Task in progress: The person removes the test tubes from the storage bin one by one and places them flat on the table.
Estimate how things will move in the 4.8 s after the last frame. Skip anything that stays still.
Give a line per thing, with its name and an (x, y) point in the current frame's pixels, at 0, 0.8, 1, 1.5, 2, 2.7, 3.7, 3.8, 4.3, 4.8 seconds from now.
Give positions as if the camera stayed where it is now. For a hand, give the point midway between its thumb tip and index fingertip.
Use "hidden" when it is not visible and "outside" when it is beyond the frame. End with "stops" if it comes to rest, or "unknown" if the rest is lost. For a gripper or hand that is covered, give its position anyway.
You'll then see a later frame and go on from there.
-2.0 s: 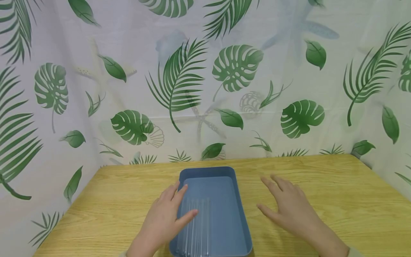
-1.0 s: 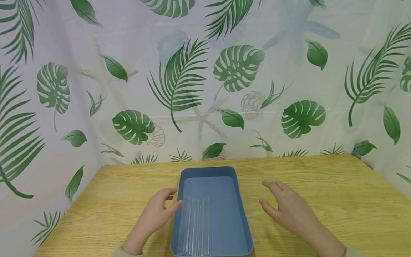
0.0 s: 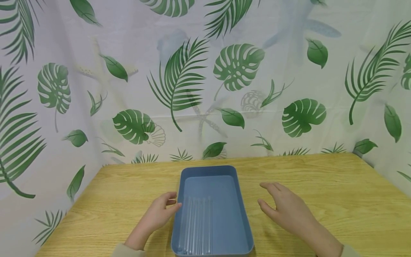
right hand: (261, 187) (260, 187) (260, 188) (260, 188) (256, 189) (244, 194) (229, 199) (227, 200) (220, 206) (216, 212)

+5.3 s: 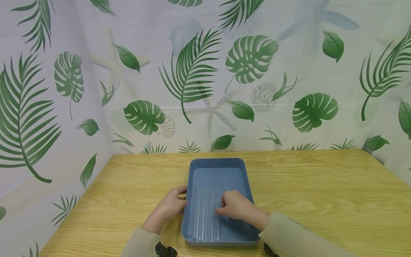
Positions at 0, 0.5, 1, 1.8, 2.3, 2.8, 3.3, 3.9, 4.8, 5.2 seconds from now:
clear glass test tube: (218, 214) (218, 214) (221, 213) (224, 210) (223, 198) (220, 189) (224, 189) (235, 189) (256, 190) (259, 191)
right hand: (226, 204) (227, 204) (227, 202) (229, 199) (226, 187) (224, 181) (227, 179) (238, 179) (258, 180) (259, 180)

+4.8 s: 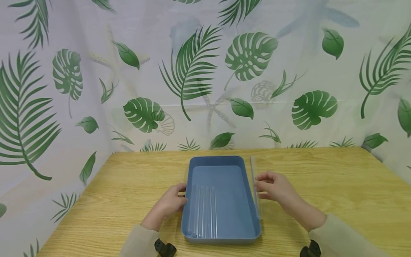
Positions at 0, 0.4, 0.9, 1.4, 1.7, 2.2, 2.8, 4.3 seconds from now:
clear glass test tube: (256, 187) (258, 188) (258, 190) (259, 193) (258, 195) (259, 196) (258, 198) (258, 199)
right hand: (257, 177) (258, 177) (260, 180) (260, 183) (260, 185) stops

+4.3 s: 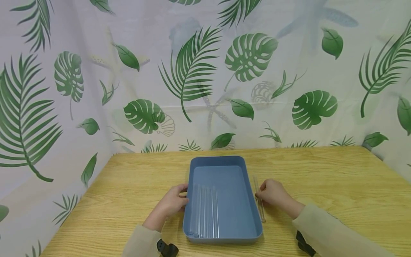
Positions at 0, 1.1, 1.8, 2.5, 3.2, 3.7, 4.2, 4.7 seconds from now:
right hand: (261, 188) (262, 190) (262, 190) (262, 180) (261, 174) (255, 178) (243, 182) (235, 189)

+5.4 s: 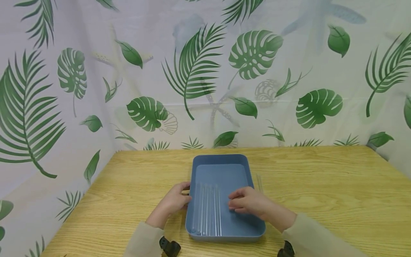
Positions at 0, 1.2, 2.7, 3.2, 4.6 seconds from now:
right hand: (233, 196) (230, 196) (222, 195) (222, 196) (219, 189)

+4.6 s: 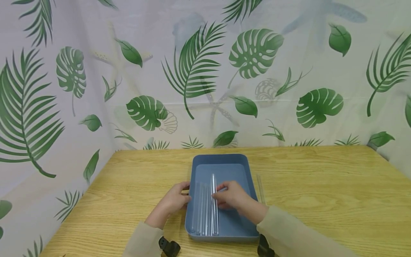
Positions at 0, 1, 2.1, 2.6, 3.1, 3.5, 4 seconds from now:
clear glass test tube: (215, 203) (223, 199) (266, 190) (277, 192) (279, 192) (277, 193) (275, 194)
right hand: (219, 188) (227, 183) (265, 174) (275, 176) (277, 178) (275, 179) (274, 179)

